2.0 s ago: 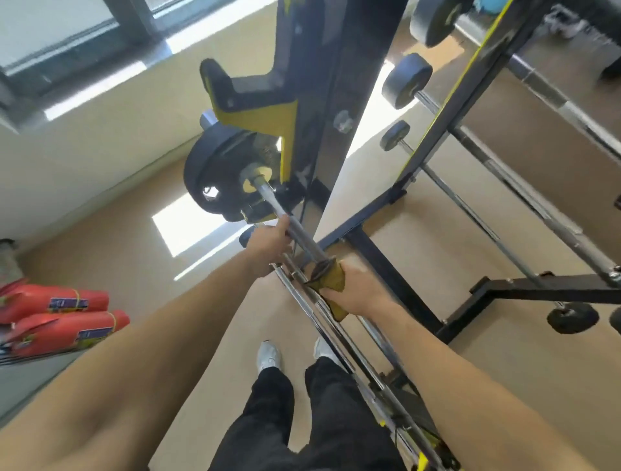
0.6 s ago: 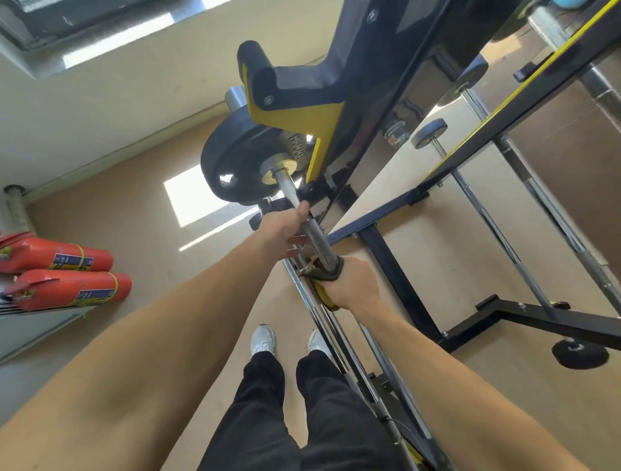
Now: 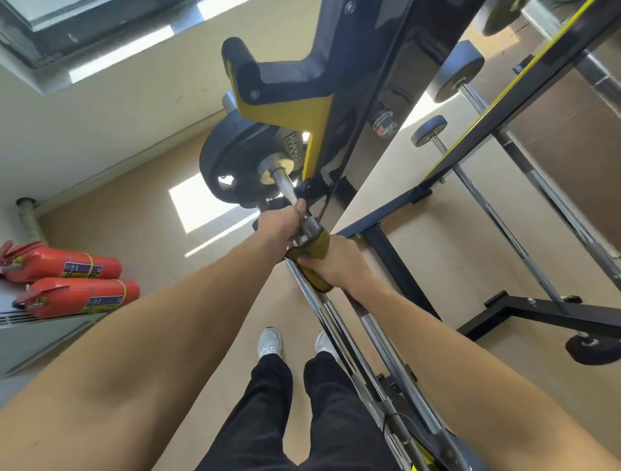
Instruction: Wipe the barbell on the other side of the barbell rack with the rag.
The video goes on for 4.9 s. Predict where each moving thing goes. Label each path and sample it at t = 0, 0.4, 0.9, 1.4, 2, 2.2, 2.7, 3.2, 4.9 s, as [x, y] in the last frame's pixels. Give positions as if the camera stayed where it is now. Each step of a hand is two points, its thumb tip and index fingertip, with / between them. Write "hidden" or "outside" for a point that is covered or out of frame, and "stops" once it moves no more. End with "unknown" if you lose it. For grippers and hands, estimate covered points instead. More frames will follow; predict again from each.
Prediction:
yellow rag with dark edging: [312, 258] [334, 292] [332, 289] [308, 263] [317, 271] [319, 274] [327, 279] [365, 343] outside
left hand: [304, 197]/[295, 216] [304, 199]/[295, 217] [303, 199]/[295, 217] [303, 198]/[293, 219] [303, 198]/[295, 220] [301, 197]/[292, 218] [303, 196]/[291, 218] [313, 237]/[321, 258] [390, 351]/[368, 314]
right hand: [296, 252]/[308, 250] [316, 279]/[332, 282] [316, 273]/[326, 277] [294, 229]/[308, 227] [296, 237]/[312, 239] [295, 226]/[303, 235] [296, 221]/[303, 228] [336, 310]/[351, 312] outside

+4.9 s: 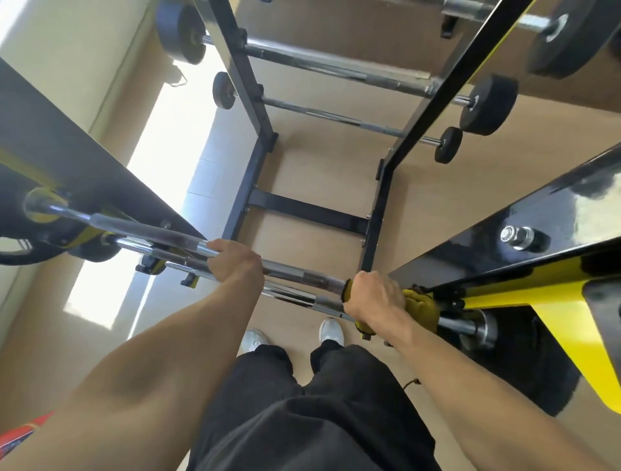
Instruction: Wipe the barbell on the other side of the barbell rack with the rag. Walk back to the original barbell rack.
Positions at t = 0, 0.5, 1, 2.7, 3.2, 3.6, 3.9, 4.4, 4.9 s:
yellow rag with dark edging: [412, 308] [399, 300] [356, 292] [316, 280] [324, 301] [370, 314] [338, 302] [400, 317] outside
left hand: [249, 256]/[215, 245] [233, 255]/[215, 241] [252, 256]/[214, 245] [247, 247]/[213, 250] unknown
right hand: [344, 302]/[358, 288] [341, 299]/[351, 292] [283, 275]/[290, 273] [308, 297]/[314, 270] [297, 275]/[301, 275] [356, 297]/[365, 296] [308, 260]/[320, 278] [388, 317]/[376, 289] outside

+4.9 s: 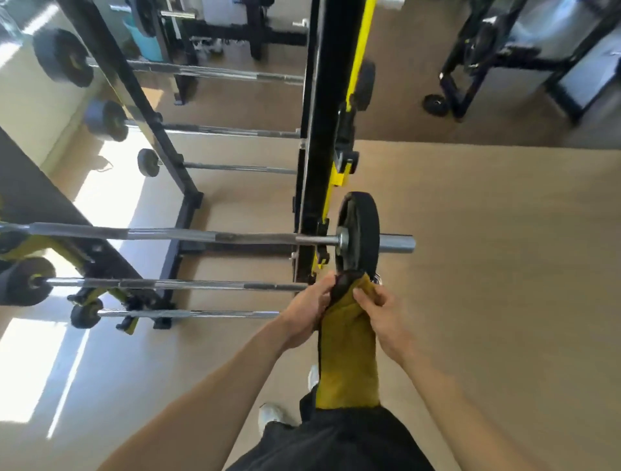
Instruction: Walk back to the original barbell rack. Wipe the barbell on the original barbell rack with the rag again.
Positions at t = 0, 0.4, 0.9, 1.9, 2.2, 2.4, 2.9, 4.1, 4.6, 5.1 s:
yellow rag with dark edging: [347, 345] [437, 330] [498, 283] [479, 111] [444, 74] [412, 57] [346, 35] outside outside [295, 5]
left hand: [338, 274]/[352, 282] [440, 317]/[435, 311] [483, 254]/[484, 274] [475, 97]/[469, 102] [423, 60]/[416, 75] [383, 52]/[383, 63] [334, 33]/[336, 42] outside outside/[251, 7] outside
right hand: [351, 288]/[347, 287] [453, 299]/[438, 305] [503, 269]/[491, 275] [470, 99]/[463, 103] [444, 62]/[435, 74] [427, 52]/[416, 62] [343, 18]/[332, 32] outside outside outside

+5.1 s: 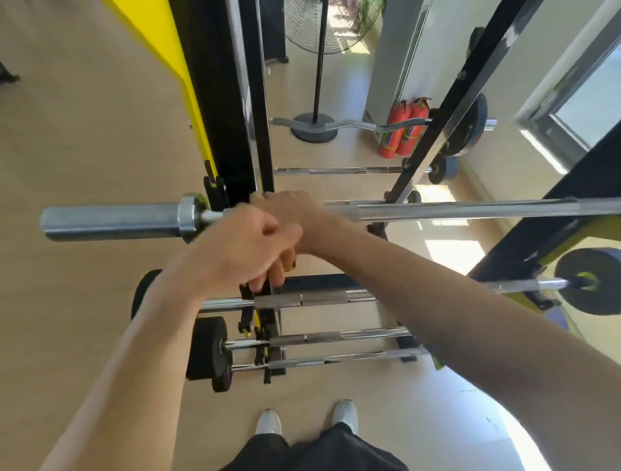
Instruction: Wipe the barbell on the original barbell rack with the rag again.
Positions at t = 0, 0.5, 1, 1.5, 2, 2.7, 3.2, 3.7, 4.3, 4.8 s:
yellow rag with dark edging: [290, 262] [303, 242] [316, 236] [240, 242] [263, 238] [245, 234] [326, 229] [243, 240] [362, 244] [591, 228]
left hand: [298, 227]/[290, 257] [188, 165]/[199, 203] [187, 166]/[196, 207] [187, 166]/[198, 204] [186, 169]/[199, 204] [185, 172]/[196, 205] [186, 173]/[195, 207] [186, 170]/[199, 209] [339, 193]/[336, 184] [547, 185]/[516, 198]
right hand: [252, 227]/[255, 211] [286, 231]/[302, 208] [310, 229]/[325, 209] [211, 217]/[241, 215] [251, 223]/[276, 214] [231, 210]/[253, 218] [319, 230]/[330, 214] [239, 223]/[239, 206] [361, 257]/[356, 202] [594, 239]/[592, 198]

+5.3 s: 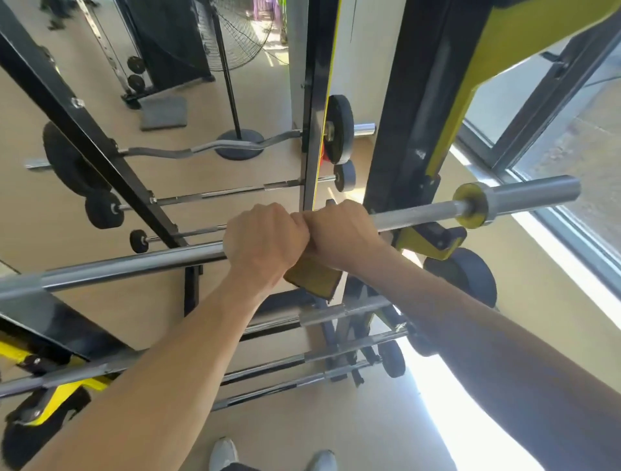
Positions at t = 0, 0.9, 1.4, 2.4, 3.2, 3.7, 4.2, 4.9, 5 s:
yellow rag with dark edging: [315, 272] [321, 237] [363, 227] [380, 231] [408, 210] [328, 281] [373, 303] [320, 312] [325, 304]
left hand: [296, 204]/[279, 235] [300, 212]/[286, 236] [298, 205]/[284, 234] [298, 205]/[279, 239] [294, 205]/[279, 239] [295, 205]/[284, 216] [247, 320]/[246, 316] [254, 305]/[252, 321] [253, 305]/[251, 321]
right hand: [295, 236]/[307, 230] [328, 245]/[330, 234] [362, 242]/[363, 221] [398, 257]/[406, 217] [424, 219]/[437, 222] [350, 266]/[332, 284] [372, 292]/[363, 298] [330, 318]/[322, 312] [337, 321]/[319, 307]

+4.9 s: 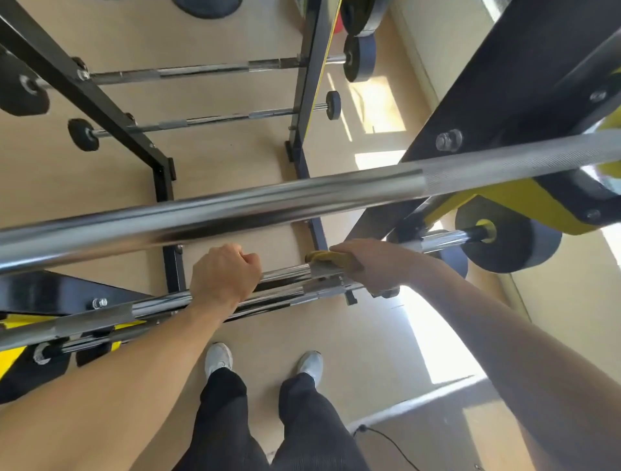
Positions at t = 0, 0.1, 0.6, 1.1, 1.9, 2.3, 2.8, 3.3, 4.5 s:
yellow rag with dark edging: [335, 262] [345, 258] [326, 291] [360, 261] [377, 283] [367, 283] [356, 283] [344, 283] [393, 241]
right hand: [348, 271]/[338, 263] [361, 280]/[337, 261] [316, 270]/[321, 260] [366, 264]/[361, 251] [344, 255]/[359, 254] [289, 259]/[308, 273] [324, 235]/[337, 260] [349, 281]/[317, 251] [374, 251]/[367, 258]

